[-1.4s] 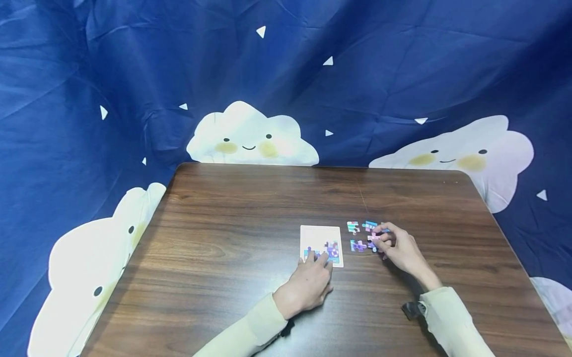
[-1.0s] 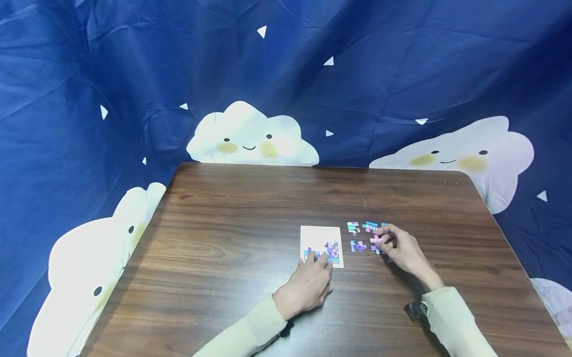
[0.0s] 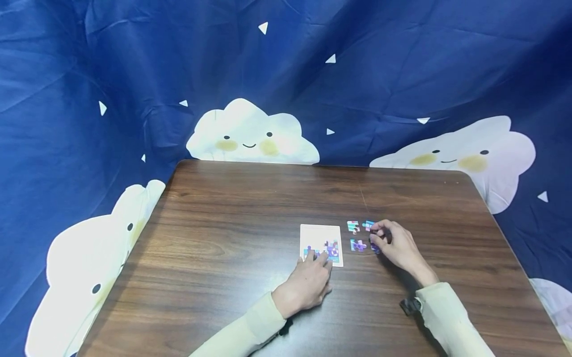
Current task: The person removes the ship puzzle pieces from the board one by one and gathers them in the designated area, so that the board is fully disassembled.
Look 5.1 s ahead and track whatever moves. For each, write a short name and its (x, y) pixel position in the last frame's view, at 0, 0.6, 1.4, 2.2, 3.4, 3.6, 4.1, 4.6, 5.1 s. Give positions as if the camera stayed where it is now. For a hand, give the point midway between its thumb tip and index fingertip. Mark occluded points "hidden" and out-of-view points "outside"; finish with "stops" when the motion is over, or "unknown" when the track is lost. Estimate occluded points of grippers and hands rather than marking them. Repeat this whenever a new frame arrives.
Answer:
purple and pink edge puzzle piece: (332, 246) (332, 246) (332, 246) (332, 244) (347, 237) (355, 236) (385, 239) (392, 244) (391, 244)
right hand: (378, 232) (348, 229) (340, 236) (340, 241) (352, 236) (361, 235) (387, 235) (398, 240) (399, 241)

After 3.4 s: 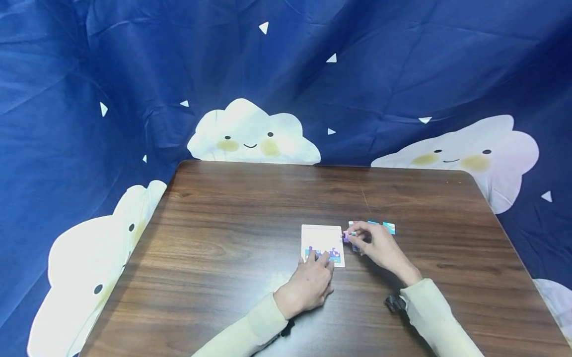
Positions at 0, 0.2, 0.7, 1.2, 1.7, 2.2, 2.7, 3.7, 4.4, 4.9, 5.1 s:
purple and pink edge puzzle piece: (349, 237) (357, 236) (387, 239) (394, 245) stops
left hand: (339, 275) (339, 276) (339, 276) (340, 276) (340, 275) (341, 275) (341, 277) (341, 287) stops
right hand: (354, 236) (362, 235) (389, 235) (400, 240) (401, 241) (400, 242) (400, 242) (381, 232) (341, 231) (329, 238) (327, 239)

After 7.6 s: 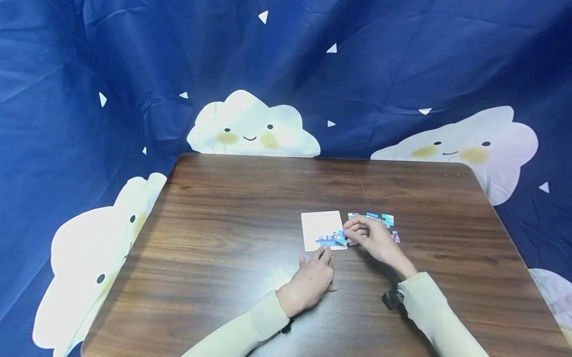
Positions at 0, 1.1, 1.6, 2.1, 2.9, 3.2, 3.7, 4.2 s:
blue and teal corner puzzle piece: (341, 237) (358, 254) stops
right hand: (351, 231) (364, 250) (364, 249) (357, 237) (340, 230) (339, 231) (336, 235) (335, 237)

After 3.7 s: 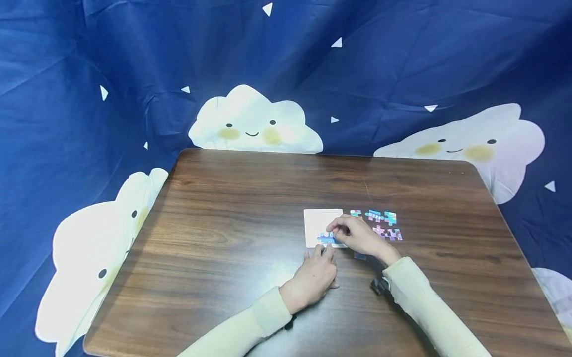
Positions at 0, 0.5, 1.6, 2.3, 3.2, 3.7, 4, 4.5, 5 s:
blue striped edge puzzle piece: (327, 238) (327, 239) (328, 235) (349, 233) (378, 250) stops
right hand: (338, 232) (338, 234) (340, 233) (360, 231) (387, 244) (387, 250) (387, 250) (387, 248) (364, 229)

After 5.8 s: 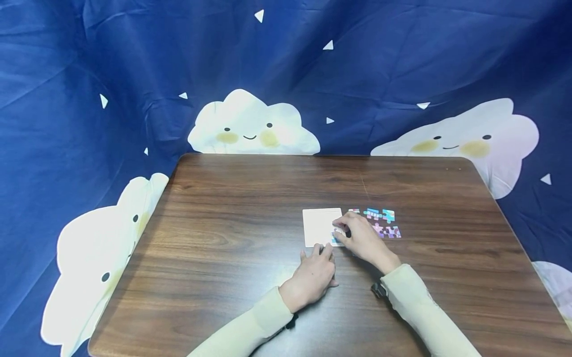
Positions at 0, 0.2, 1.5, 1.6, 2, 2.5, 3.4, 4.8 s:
purple and blue corner puzzle piece: (337, 237) (337, 237) (337, 235) (338, 235) (339, 237) (354, 235) (394, 241) (399, 249)
right hand: (340, 228) (340, 229) (340, 235) (340, 236) (342, 233) (359, 229) (400, 233) (404, 244)

